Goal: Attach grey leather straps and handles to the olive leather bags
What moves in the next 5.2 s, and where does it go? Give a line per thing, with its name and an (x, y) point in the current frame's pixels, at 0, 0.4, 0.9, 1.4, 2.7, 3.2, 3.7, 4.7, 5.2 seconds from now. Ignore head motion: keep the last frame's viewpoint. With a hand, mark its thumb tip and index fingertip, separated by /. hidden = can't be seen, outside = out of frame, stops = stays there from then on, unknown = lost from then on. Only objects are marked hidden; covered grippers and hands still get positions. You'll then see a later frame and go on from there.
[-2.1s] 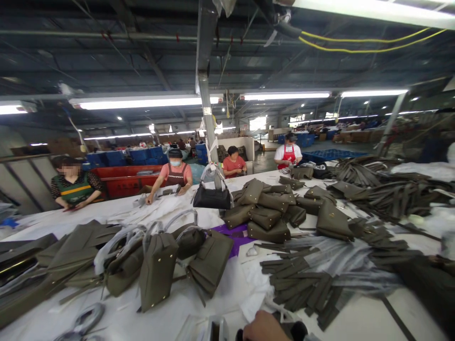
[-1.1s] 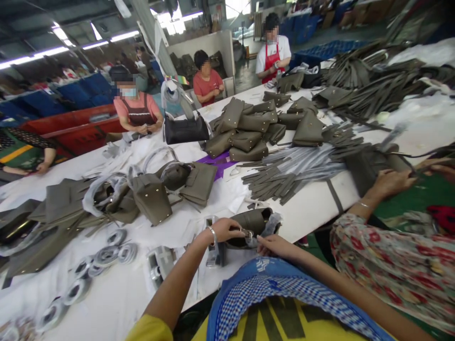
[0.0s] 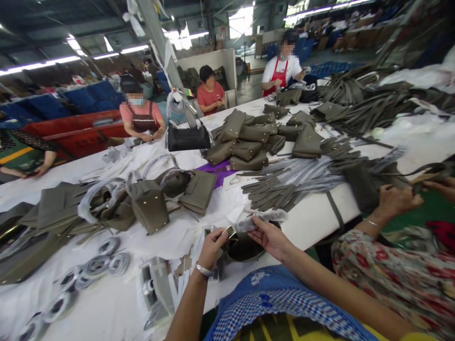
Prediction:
olive leather bag with plastic-wrapped handle: (247, 242) (253, 246) (250, 249) (256, 246) (265, 239) (264, 229) (264, 220) (245, 217) (262, 224)
left hand: (228, 232)/(232, 237) (239, 244)/(243, 244) (243, 239)/(247, 244) (248, 237)/(250, 240) (249, 264)/(248, 236) unknown
right hand: (253, 217)/(251, 220) (272, 206)/(262, 201) (259, 211)/(248, 213) (251, 227)/(244, 226) (244, 270)/(236, 260) unknown

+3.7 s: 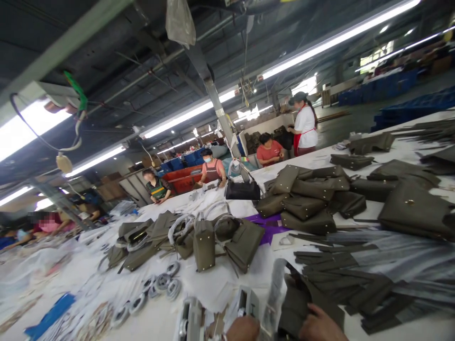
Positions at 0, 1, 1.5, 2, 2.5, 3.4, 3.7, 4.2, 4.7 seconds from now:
olive leather bag with plastic-wrapped handle: (307, 308) (277, 295) (306, 322) (298, 318) (298, 315) (295, 310) (294, 313) (303, 317) (299, 315)
white pen-shaped tool: hidden hidden (367, 320) outside outside (345, 337) (341, 333) outside outside
left hand: outside/(275, 339) (258, 272)/(256, 279) (311, 314)/(305, 320) (326, 329)/(317, 333) outside/(323, 336) (329, 334)/(320, 336) stops

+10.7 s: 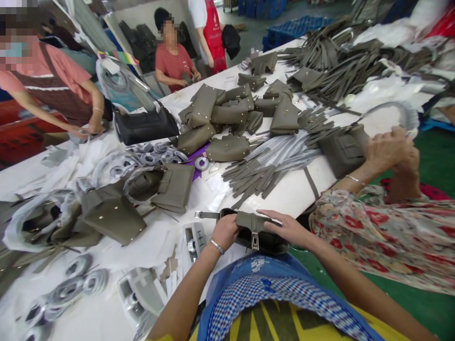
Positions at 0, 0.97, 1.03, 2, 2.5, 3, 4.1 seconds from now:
olive leather bag with buckles: (255, 232) (256, 232) (256, 233) (250, 229) (253, 225) (263, 221) (255, 240)
grey leather strap in plastic sleeve: hidden hidden hidden hidden hidden (273, 156) (240, 182)
left hand: (243, 227)/(246, 221) (252, 241)/(262, 217) (251, 240)/(262, 214) (257, 246)/(260, 236) (251, 237)/(255, 233) (248, 222)/(251, 215) (222, 200)/(220, 191)
right hand: (266, 224)/(258, 212) (273, 235)/(276, 212) (276, 236)/(279, 213) unknown

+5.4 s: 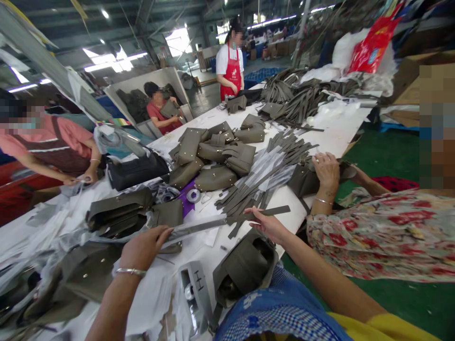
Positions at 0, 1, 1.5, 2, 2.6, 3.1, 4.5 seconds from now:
grey leather strap in plastic sleeve: (206, 225) (222, 249) (226, 259) (220, 257) (227, 262) (236, 261) (159, 303)
left hand: (170, 233)/(169, 232) (229, 251)/(229, 254) (241, 255)/(240, 263) (231, 255)/(237, 239) (252, 249)/(256, 248) (248, 246)/(248, 258) (239, 247)/(238, 258)
right hand: (254, 209)/(248, 212) (275, 214)/(267, 216) (269, 225)/(261, 229) (271, 235)/(267, 230) (258, 245)/(253, 242) (273, 235)/(266, 236) (271, 257)/(262, 240)

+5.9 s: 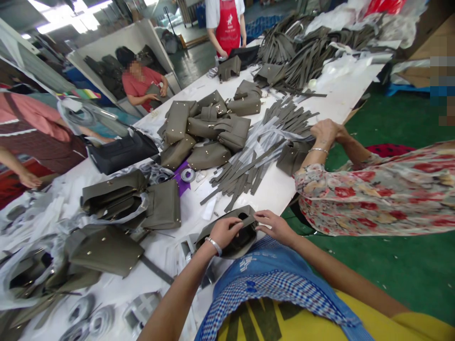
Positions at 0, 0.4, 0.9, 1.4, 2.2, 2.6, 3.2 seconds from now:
grey leather strap in plastic sleeve: (158, 271) (159, 271) (172, 268) (177, 266) (174, 276) (175, 278) (223, 240)
left hand: (242, 224)/(244, 225) (243, 222)/(244, 225) (248, 218)/(243, 224) (247, 217)/(246, 224) (256, 223)/(250, 217) (258, 225)/(250, 218) (253, 224)/(247, 217)
right hand: (258, 229)/(251, 218) (251, 223)/(248, 216) (249, 221)/(245, 214) (250, 222)/(244, 217) (254, 219)/(250, 219) (257, 220)/(256, 225) (265, 213)/(264, 214)

